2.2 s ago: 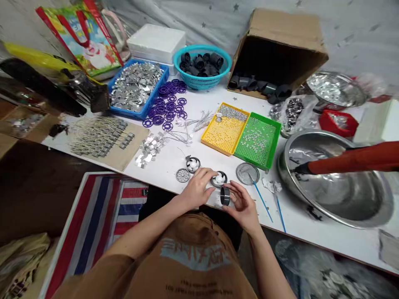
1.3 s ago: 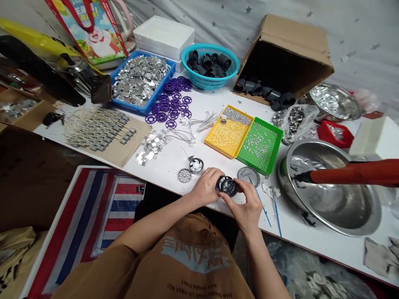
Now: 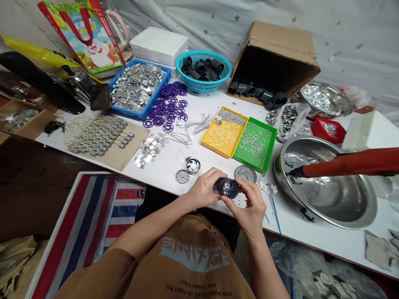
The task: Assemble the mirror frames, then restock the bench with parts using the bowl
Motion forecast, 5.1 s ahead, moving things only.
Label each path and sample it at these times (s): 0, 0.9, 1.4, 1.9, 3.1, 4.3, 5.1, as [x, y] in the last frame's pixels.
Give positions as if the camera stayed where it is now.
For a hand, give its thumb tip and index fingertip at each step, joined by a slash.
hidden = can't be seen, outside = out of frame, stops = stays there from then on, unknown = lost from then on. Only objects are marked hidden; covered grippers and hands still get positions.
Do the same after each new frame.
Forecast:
black round housing with white insert: [219, 186] [221, 189] [220, 190] [190, 183] [166, 161] stops
black spoked round cap: [229, 189] [229, 190] [227, 192] [184, 188] hidden hidden hidden
black round housing with white insert: [193, 166] [193, 166] [193, 166] [193, 166] [206, 177] [208, 184] [213, 181]
black spoked round cap: [182, 176] [182, 176] [182, 176] [182, 176] [223, 192] [217, 194] [219, 184]
left hand: [226, 194]/[228, 179] [227, 202]/[230, 179] [221, 199]/[227, 182] [185, 190]/[187, 174] [206, 186]/[213, 169] [212, 202]/[210, 168] [215, 185]/[219, 173]
right hand: [224, 194]/[236, 179] [229, 193]/[230, 178] [225, 195]/[229, 180] [211, 184]/[212, 172] [230, 200]/[227, 184] [216, 202]/[224, 187] [216, 190]/[228, 175]

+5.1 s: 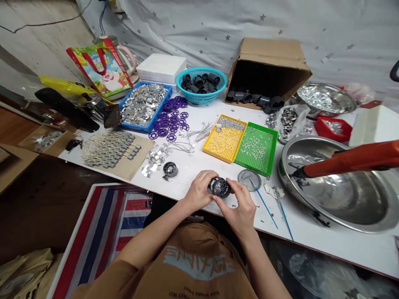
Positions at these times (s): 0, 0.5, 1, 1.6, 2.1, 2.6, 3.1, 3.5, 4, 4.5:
black round housing with white insert: [215, 186] [217, 188] [214, 192] [217, 198] [220, 192] [216, 198] [211, 194] [209, 191] stops
black spoked round cap: [220, 188] [222, 189] [223, 193] [223, 198] [220, 199] [216, 198] [217, 199] [216, 194] stops
left hand: [218, 190]/[220, 178] [222, 191]/[224, 179] [220, 200]/[223, 181] [216, 202]/[223, 187] [215, 205]/[217, 182] [214, 215]/[219, 183] [210, 200]/[213, 186] [212, 199]/[214, 182] stops
right hand: [218, 194]/[227, 178] [216, 195]/[229, 178] [221, 198]/[226, 177] [217, 206]/[226, 184] [219, 204]/[224, 186] [221, 203]/[218, 185] [216, 204]/[220, 189] [215, 201]/[221, 185] [216, 201]/[224, 184] [214, 199]/[220, 183]

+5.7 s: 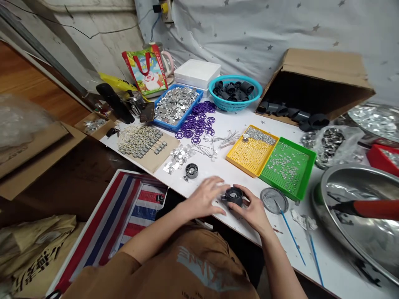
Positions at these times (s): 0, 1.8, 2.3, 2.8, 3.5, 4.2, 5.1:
black round housing with white insert: [192, 170] [192, 170] [192, 170] [192, 170] [192, 170] [192, 170] [220, 180]
black round housing with white insert: [234, 197] [231, 191] stops
small shiny metal plate: hidden hidden hidden [194, 121] [233, 188] [233, 194] hidden
left hand: [221, 204]/[224, 183] [179, 112]/[178, 111] [186, 111]/[182, 112] [195, 117]/[191, 121] [222, 200]/[229, 196] [223, 203]/[230, 197] [222, 180]/[225, 171]

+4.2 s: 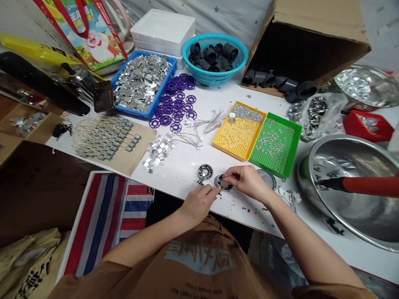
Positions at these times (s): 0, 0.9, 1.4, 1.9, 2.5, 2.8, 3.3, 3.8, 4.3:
thin blue brush: hidden [272, 198] [272, 198] [272, 198] [272, 198] [272, 198] [283, 207] [295, 214] [289, 221]
left hand: [214, 197]/[220, 189] [210, 176]/[212, 163] [206, 176]/[205, 153] [208, 181]/[206, 164] [207, 181]/[207, 165] [204, 179]/[210, 165] [227, 189]/[239, 178] [259, 219]/[263, 205] [264, 219]/[265, 201]
right hand: [225, 179]/[224, 180] [219, 175]/[215, 172] [209, 173]/[209, 168] [207, 170]/[207, 172] [206, 172]/[208, 164] [227, 178]/[230, 172] [286, 218]/[288, 208] [296, 219]/[299, 210] [295, 227]/[293, 220]

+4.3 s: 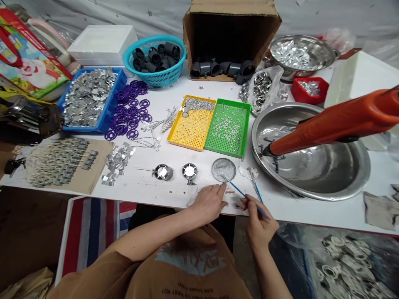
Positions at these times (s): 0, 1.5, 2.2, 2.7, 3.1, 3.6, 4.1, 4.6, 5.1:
black round housing with white insert: [190, 171] [177, 162] [184, 171] [185, 170] [192, 175] stops
small shiny metal plate: [190, 171] [190, 171] [190, 171] [188, 170] [196, 175] stops
thin blue brush: [247, 198] [240, 192] [241, 199] [248, 185] [233, 185] [224, 176] [225, 176] [229, 179] [226, 184]
left hand: [226, 202]/[226, 185] [190, 174]/[197, 165] [218, 199]/[221, 186] [191, 178]/[182, 161] [195, 184]/[191, 162] [190, 184]/[189, 163] stops
right hand: [249, 202]/[247, 195] [240, 200]/[236, 192] [242, 208]/[239, 200] [258, 185]/[253, 185] [238, 187]/[234, 182] [225, 177]/[221, 173] [226, 177]/[223, 173] [229, 179]/[227, 176] [227, 186]/[223, 181]

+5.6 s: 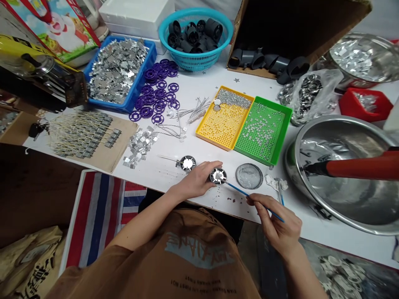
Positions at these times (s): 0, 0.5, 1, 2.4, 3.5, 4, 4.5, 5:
black round housing with white insert: [188, 164] [188, 164] [188, 164] [188, 164] [225, 186] [228, 184] stops
black round housing with white insert: [218, 175] [218, 176] [218, 176] [218, 153] stops
small shiny metal plate: [218, 175] [218, 175] [218, 175] [219, 153] stops
small shiny metal plate: [188, 164] [188, 164] [188, 164] [188, 164] [225, 186] [228, 183] stops
thin blue brush: [255, 200] [259, 196] [261, 190] [285, 206] [280, 198] [283, 193] [270, 200] [267, 198]
left hand: [215, 183]/[225, 165] [215, 183]/[224, 166] [215, 183]/[225, 166] [245, 206]/[247, 194] [225, 194]/[231, 177] [234, 198]/[232, 175] stops
right hand: [258, 207]/[251, 199] [262, 200]/[259, 194] [269, 192]/[265, 187] [293, 213]/[289, 208] [293, 202]/[286, 201] [298, 197]/[288, 196] [280, 205]/[274, 199] [273, 201]/[268, 196]

